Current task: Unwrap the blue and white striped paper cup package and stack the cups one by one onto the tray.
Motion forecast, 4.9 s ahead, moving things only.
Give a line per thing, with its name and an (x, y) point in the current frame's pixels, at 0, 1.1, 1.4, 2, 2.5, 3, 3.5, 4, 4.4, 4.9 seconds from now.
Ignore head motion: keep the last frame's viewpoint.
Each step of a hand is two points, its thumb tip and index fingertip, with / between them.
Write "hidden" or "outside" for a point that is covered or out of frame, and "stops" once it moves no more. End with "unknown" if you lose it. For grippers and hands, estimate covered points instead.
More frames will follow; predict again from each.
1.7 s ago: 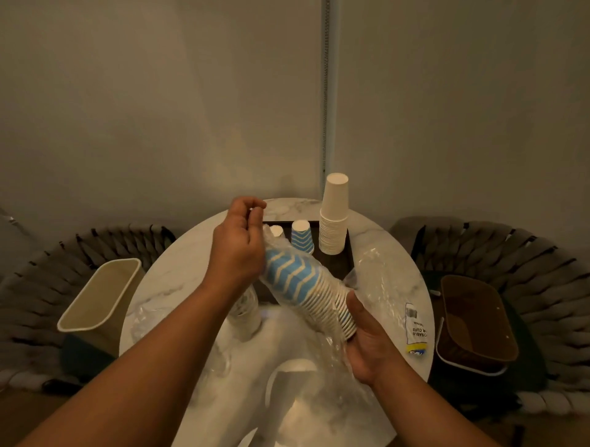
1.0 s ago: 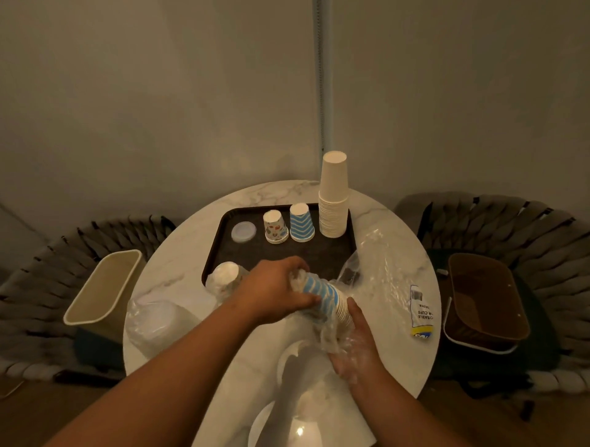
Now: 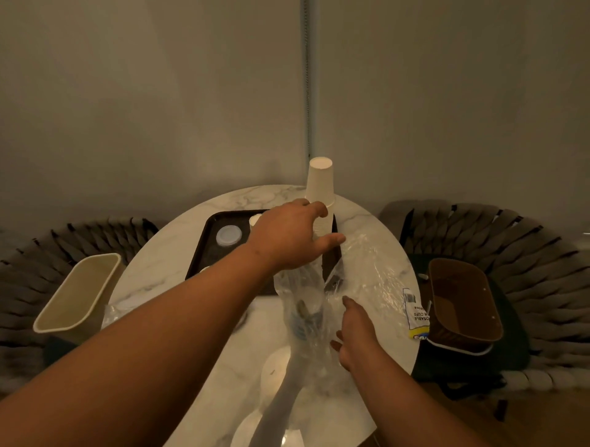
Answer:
clear plastic cup wrapper: (304, 300) (303, 218) (313, 311) (305, 387) (299, 390) stops
stack of blue striped cups: (306, 318) (306, 318) (306, 318) (306, 318) (306, 318) (306, 318) (286, 305) (273, 292) (286, 250) (319, 239)
left hand: (345, 231)/(326, 206) (286, 252)/(287, 200) (274, 326)/(271, 337) (263, 392)/(264, 371) (264, 431)/(259, 392) (317, 348)/(282, 305) (305, 321)/(283, 296) (295, 313)/(280, 292) (299, 254)/(286, 240) (308, 214)/(287, 201)
right hand: (345, 300)/(344, 303) (310, 224)/(300, 228) (343, 324)/(339, 328) (334, 406)/(340, 365) (336, 395)/(346, 354) (325, 361)/(337, 329) (333, 335)/(338, 314) (265, 334)/(288, 306) (281, 282)/(294, 249) (300, 254)/(313, 233)

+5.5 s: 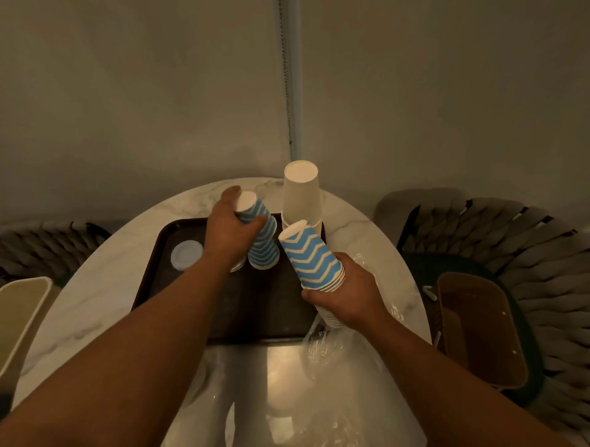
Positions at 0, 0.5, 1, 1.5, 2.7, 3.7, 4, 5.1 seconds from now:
stack of blue striped cups: (315, 269) (321, 268) (282, 266) (298, 261) (296, 270) (309, 264) (313, 265) (299, 270)
blue striped paper cup: (254, 217) (262, 238) (253, 241) (238, 245) (238, 245) hidden hidden hidden
blue striped paper cup: hidden hidden hidden hidden hidden (261, 227) (264, 238) (257, 245)
left hand: (264, 215)/(238, 187) (265, 235)/(252, 213) (297, 256)/(271, 237) (250, 193)/(228, 193) (307, 248)/(275, 211) (273, 231)/(249, 210) (276, 242)/(251, 222) (255, 187)/(226, 173)
right hand: (302, 293)/(320, 265) (305, 292)/(322, 266) (271, 295)/(281, 267) (283, 287)/(306, 262) (288, 291)/(287, 266) (294, 284)/(308, 260) (299, 284)/(312, 262) (280, 294)/(292, 270)

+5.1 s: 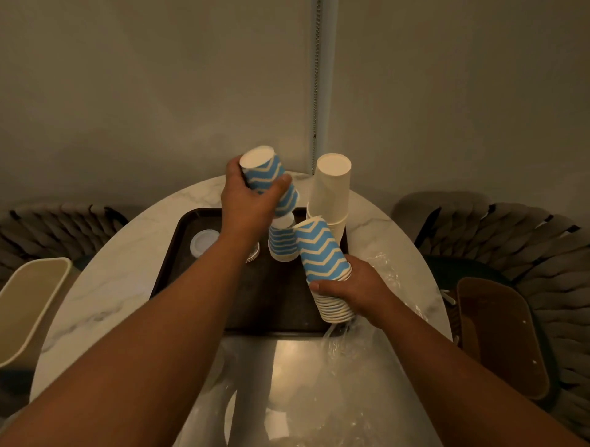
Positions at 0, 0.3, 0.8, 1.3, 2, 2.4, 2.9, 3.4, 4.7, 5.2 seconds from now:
stack of blue striped cups: (324, 265) (332, 266) (335, 267) (310, 263) (312, 270) (307, 267) (326, 265) (314, 268) (311, 261) (325, 265)
blue striped paper cup: (269, 181) (281, 218) (284, 232) (281, 219) (281, 219) hidden hidden hidden hidden hidden
blue striped paper cup: hidden hidden hidden hidden (274, 234) (258, 187) (283, 226) (283, 233) stops
blue striped paper cup: hidden hidden hidden hidden hidden hidden hidden hidden (255, 182) (275, 196)
left hand: (288, 177)/(259, 162) (296, 221)/(271, 200) (286, 215)/(258, 201) (326, 254)/(306, 234) (301, 228)/(278, 222) (287, 194)/(251, 177) (298, 237)/(273, 214) (331, 258)/(314, 239) (282, 183)/(248, 175) (297, 203)/(265, 183)
right hand: (306, 288)/(316, 264) (318, 286)/(326, 265) (320, 287)/(325, 265) (296, 292)/(300, 262) (289, 287)/(310, 261) (293, 290)/(315, 264) (311, 286)/(330, 264) (308, 292)/(304, 274) (299, 288)/(321, 263) (311, 288)/(333, 265)

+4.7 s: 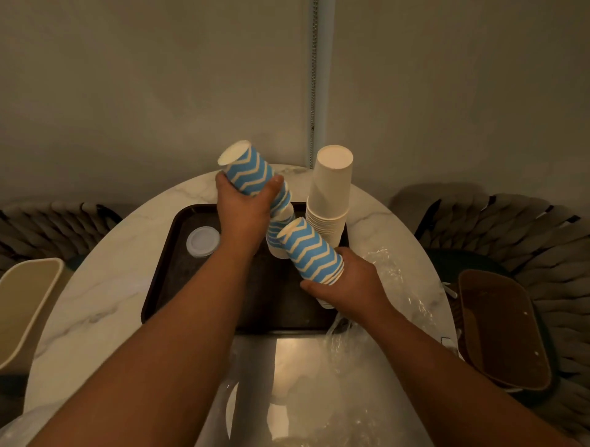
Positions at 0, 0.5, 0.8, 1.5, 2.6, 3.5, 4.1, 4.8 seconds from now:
stack of blue striped cups: (313, 257) (327, 262) (328, 260) (333, 258) (321, 257) (317, 266) (323, 265) (338, 263)
blue striped paper cup: (254, 177) (274, 191) (277, 189) (283, 221) (280, 228) hidden hidden hidden
blue striped paper cup: hidden hidden hidden hidden (272, 171) (286, 230) (286, 230) hidden
blue striped paper cup: hidden hidden hidden hidden hidden hidden (266, 184) (284, 219)
left hand: (282, 177)/(246, 169) (296, 198)/(263, 178) (298, 198)/(266, 176) (304, 234)/(263, 210) (287, 162)/(261, 150) (313, 232)/(292, 219) (276, 169)/(243, 155) (291, 204)/(272, 191)
right hand: (301, 286)/(323, 260) (313, 285)/(335, 261) (313, 284)/(335, 260) (319, 278)/(337, 260) (308, 284)/(326, 261) (312, 287)/(309, 268) (312, 291)/(328, 268) (324, 290)/(336, 265)

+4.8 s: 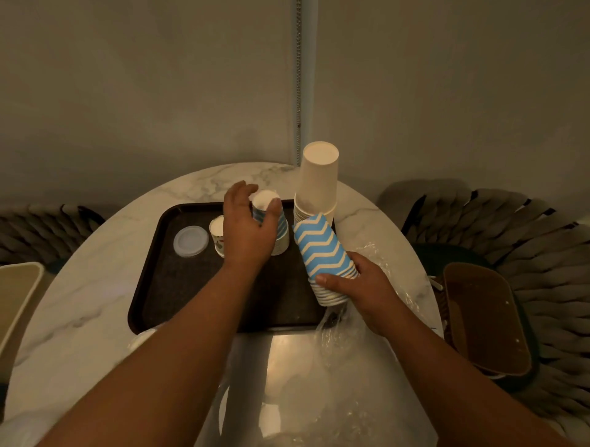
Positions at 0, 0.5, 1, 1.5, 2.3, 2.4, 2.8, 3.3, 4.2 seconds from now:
stack of blue striped cups: (325, 258) (295, 266) (314, 260) (318, 255) (297, 257) (315, 262) (319, 259) (323, 254) (309, 255)
blue striped paper cup: hidden hidden (246, 174) (271, 211) (268, 205) (268, 205) (268, 205) hidden hidden
blue striped paper cup: hidden hidden hidden hidden hidden (264, 231) (260, 182) (271, 211) (268, 218)
left hand: (278, 200)/(258, 188) (285, 250)/(258, 234) (249, 161)/(226, 150) (279, 214)/(264, 200) (285, 237)/(268, 230) (271, 217)/(248, 214) (276, 185)/(246, 154) (272, 195)/(255, 187) (253, 159)/(228, 151)
right hand: (312, 284)/(324, 260) (300, 286)/(318, 256) (312, 282)/(337, 253) (320, 276)/(342, 250) (299, 285)/(324, 248) (305, 283)/(329, 249) (319, 281)/(342, 252) (328, 273)/(348, 246) (306, 277)/(331, 245)

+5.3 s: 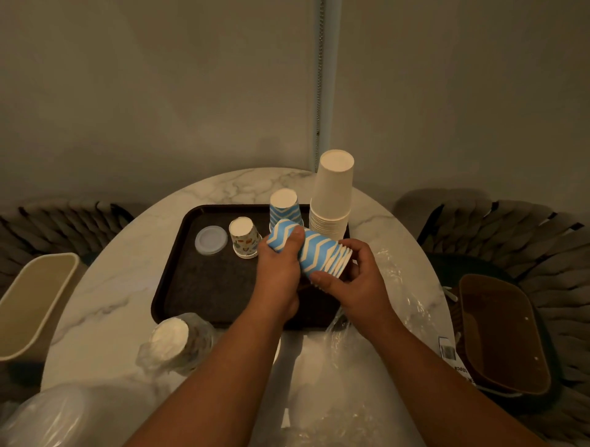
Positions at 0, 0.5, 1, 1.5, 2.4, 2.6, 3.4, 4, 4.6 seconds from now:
stack of blue striped cups: (310, 251) (326, 256) (333, 258) (315, 250) (332, 257) (334, 256) (324, 254) (330, 254) (300, 251)
blue striped paper cup: hidden (266, 175) (288, 209) (285, 207) hidden hidden hidden hidden hidden
blue striped paper cup: hidden hidden hidden hidden hidden hidden (279, 225) (286, 205) (283, 204)
left hand: (299, 229)/(288, 229) (278, 166)/(242, 145) (299, 209)/(282, 197) (312, 235)/(305, 230) (299, 216)/(275, 196) (297, 208)/(260, 193) (282, 208)/(261, 207) (297, 210)/(281, 193) (292, 226)/(283, 224)
right hand: (310, 279)/(334, 246) (325, 277)/(349, 249) (336, 278)/(355, 253) (312, 279)/(341, 245) (332, 284)/(357, 247) (338, 279)/(360, 248) (320, 279)/(340, 241) (338, 280)/(362, 250) (310, 283)/(333, 245)

